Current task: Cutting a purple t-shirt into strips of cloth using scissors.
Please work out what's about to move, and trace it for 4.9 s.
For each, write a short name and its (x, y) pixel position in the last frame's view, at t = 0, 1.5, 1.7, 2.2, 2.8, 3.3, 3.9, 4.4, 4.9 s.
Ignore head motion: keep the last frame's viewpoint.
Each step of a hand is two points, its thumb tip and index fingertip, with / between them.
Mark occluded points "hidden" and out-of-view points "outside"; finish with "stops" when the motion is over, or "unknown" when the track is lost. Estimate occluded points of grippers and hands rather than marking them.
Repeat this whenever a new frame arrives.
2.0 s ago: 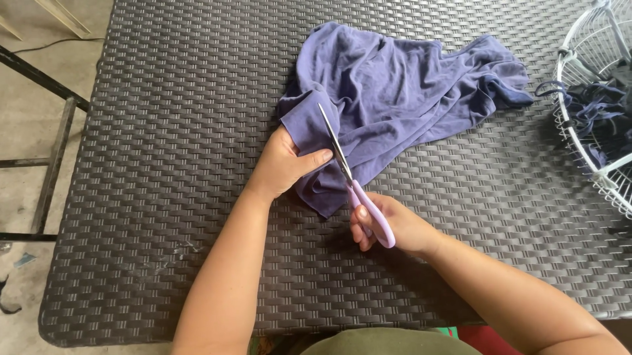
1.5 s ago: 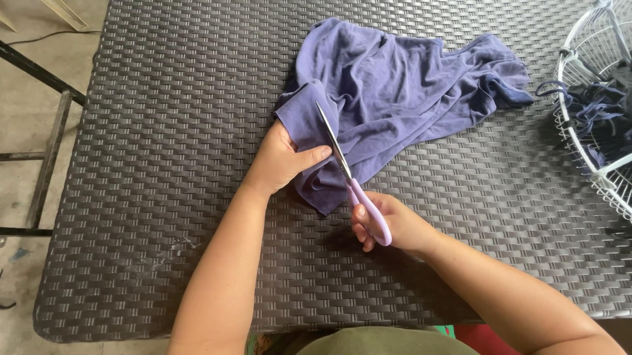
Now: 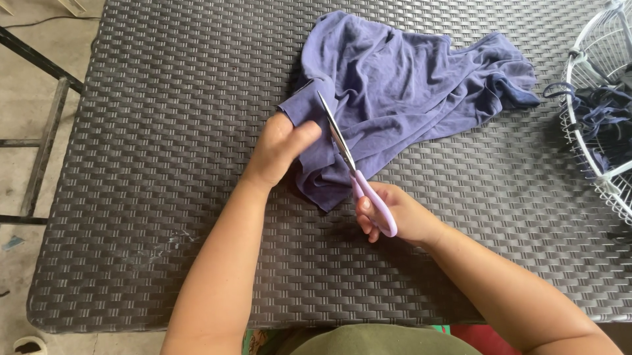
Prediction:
left hand: (318, 122)/(328, 100) (276, 96)/(278, 132) (278, 98)/(277, 134) (325, 132)/(328, 112) (325, 135)/(324, 101) (336, 149)/(336, 104) (274, 98)/(300, 87) (313, 139)/(317, 96) (321, 146)/(326, 101)
right hand: (359, 199)/(359, 208) (358, 202)/(358, 208) (358, 202)/(357, 208) (361, 201)/(357, 206) (359, 204)/(361, 209) (365, 198)/(361, 207) (352, 211)/(354, 212) (357, 206)/(356, 207) (358, 208)/(359, 209)

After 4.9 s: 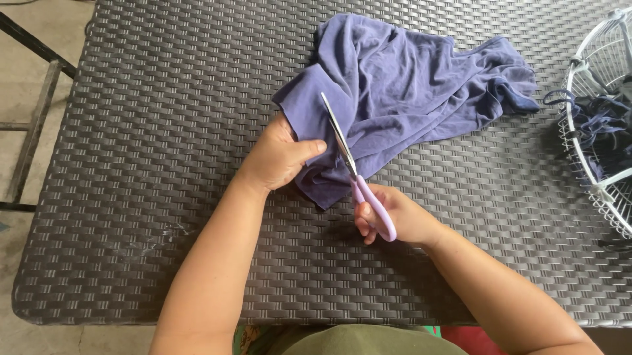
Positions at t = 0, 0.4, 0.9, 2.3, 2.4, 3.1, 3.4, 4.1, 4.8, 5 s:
purple-handled scissors: (354, 175) (360, 169) (349, 173) (352, 171) (355, 170) (362, 163) (363, 161) (370, 155) (401, 136) (404, 135)
purple cloth strip: hidden hidden hidden hidden hidden hidden hidden hidden (339, 159) (274, 105)
left hand: (322, 145)/(330, 99) (333, 155)/(341, 111) (289, 92)/(304, 88) (291, 86)/(309, 86) (297, 97)/(315, 107) (326, 119)/(346, 122) (329, 122)/(350, 123) (339, 131)/(354, 143) (319, 171)/(326, 148) (261, 96)/(254, 89)
right hand: (357, 209)/(357, 209) (370, 205)/(363, 210) (351, 205)/(355, 209) (353, 206)/(353, 205) (359, 204)/(354, 205) (369, 194)/(355, 202) (364, 192)/(358, 203) (379, 189)/(365, 205) (390, 164)/(375, 176) (390, 164)/(375, 173)

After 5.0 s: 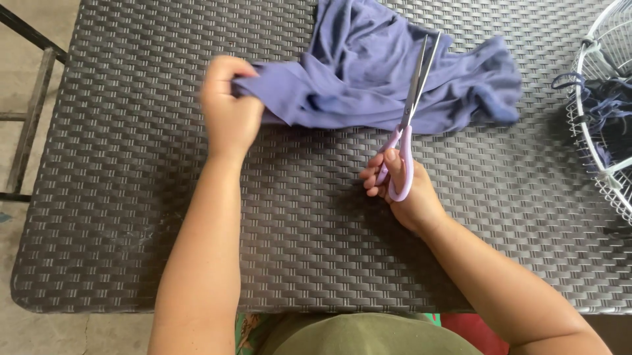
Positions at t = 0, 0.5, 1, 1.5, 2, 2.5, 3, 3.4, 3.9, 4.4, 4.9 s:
purple-handled scissors: (406, 122) (375, 79) (463, 51) (469, 58) (472, 59) (426, 84) (411, 94) (362, 117) (387, 92) (365, 129) (470, 60)
purple t-shirt: (400, 79) (392, 78) (432, 74) (431, 81) (408, 84) (408, 93) (410, 85) (415, 87) (417, 84) (418, 95) (402, 93)
purple cloth strip: (272, 91) (282, 110) (221, 93) (227, 106) stops
left hand: (258, 82)/(251, 75) (253, 80)/(279, 78) (193, 79)/(182, 64) (334, 85)/(341, 88) (287, 69)/(312, 73) (288, 80)/(309, 80) (298, 82)/(318, 79) (348, 114)/(364, 120) (360, 130)/(374, 122) (354, 123)/(368, 112) (286, 87)/(349, 85)
right hand: (391, 152)/(376, 162) (354, 123)/(367, 93) (450, 78)/(459, 80) (435, 89)/(457, 72) (441, 89)/(464, 70) (410, 133)/(419, 100) (381, 144)/(392, 119) (352, 156)/(356, 140) (365, 134)/(373, 127) (355, 184)/(353, 159) (456, 104)/(476, 91)

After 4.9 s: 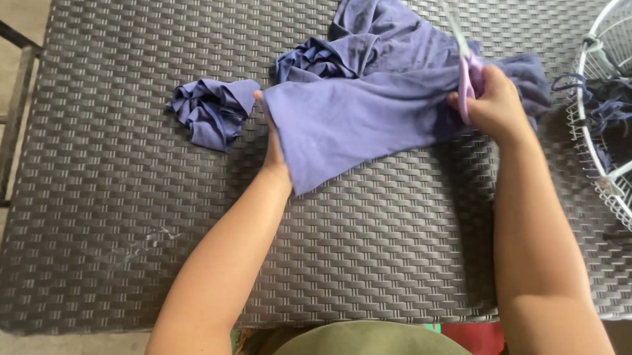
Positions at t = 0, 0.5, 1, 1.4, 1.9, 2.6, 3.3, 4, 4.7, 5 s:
purple-handled scissors: (466, 57) (404, 59) (385, 131) (374, 194) (369, 180) (374, 174) (370, 171) (371, 173) (376, 166) (376, 165)
purple t-shirt: (395, 94) (390, 74) (391, 66) (399, 69) (392, 72) (395, 63) (392, 68) (390, 66) (394, 68) (396, 67)
left hand: (272, 92)/(339, 87) (287, 74)/(331, 79) (275, 73)/(328, 74) (260, 66)/(317, 56) (255, 67)/(303, 60) (263, 35)/(322, 38) (270, 37)/(330, 33) (264, 37)/(325, 32) (290, 47)/(355, 45) (272, 40)/(352, 36)
right hand: (452, 103)/(472, 90) (375, 103)/(387, 90) (368, 171)/(352, 173) (408, 223)/(367, 241) (393, 222)/(367, 226) (382, 211)/(372, 216) (375, 203)/(372, 218) (377, 205)/(381, 227) (393, 201)/(376, 218) (392, 203)/(379, 216)

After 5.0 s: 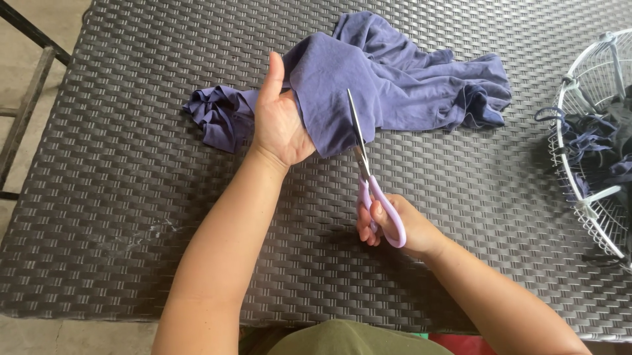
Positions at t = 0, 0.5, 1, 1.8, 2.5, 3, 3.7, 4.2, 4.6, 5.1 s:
purple-handled scissors: (365, 174) (365, 173) (366, 171) (370, 169) (371, 169) (368, 169) (366, 170) (371, 166) (369, 168) (377, 160)
left hand: (279, 53)/(349, 55) (321, 106)/(348, 81) (325, 115)/(353, 87) (335, 128)/(364, 101) (309, 68)/(343, 74) (307, 63)/(331, 60) (287, 50)/(324, 56) (333, 116)/(336, 59) (327, 111)/(332, 57) (342, 132)/(353, 66)
right hand: (378, 208)/(366, 222) (374, 204)/(367, 222) (371, 203)/(370, 223) (369, 199)/(374, 221) (372, 197)/(375, 218) (370, 198)/(369, 218) (367, 199)/(370, 220) (371, 194)/(372, 214) (369, 196)/(372, 218) (380, 187)/(373, 208)

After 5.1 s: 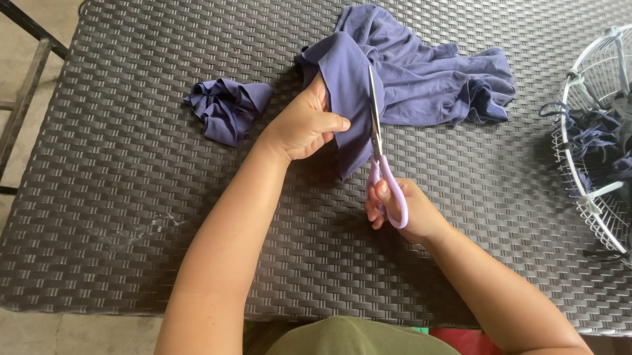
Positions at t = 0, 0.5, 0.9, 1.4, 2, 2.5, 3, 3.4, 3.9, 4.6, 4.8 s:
purple-handled scissors: (378, 154) (375, 169) (365, 184) (371, 173) (371, 171) (372, 171) (369, 171) (369, 170) (375, 166) stops
left hand: (343, 126)/(355, 59) (328, 107)/(336, 89) (322, 84)/(334, 74) (301, 61)/(329, 56) (293, 80)/(340, 70) (301, 76)/(367, 85) (289, 69)/(366, 79) (334, 118)/(361, 99) (346, 149)/(375, 116) (349, 101)/(361, 84) (357, 113)/(366, 90)
right hand: (381, 182)/(373, 203) (372, 201)/(374, 216) (366, 216)/(373, 232) (372, 204)/(377, 224) (374, 200)/(368, 218) (376, 204)/(365, 215) (370, 202)/(368, 214) (368, 202)/(368, 217) (377, 198)/(372, 218) (379, 192)/(378, 213) (378, 193)/(376, 215)

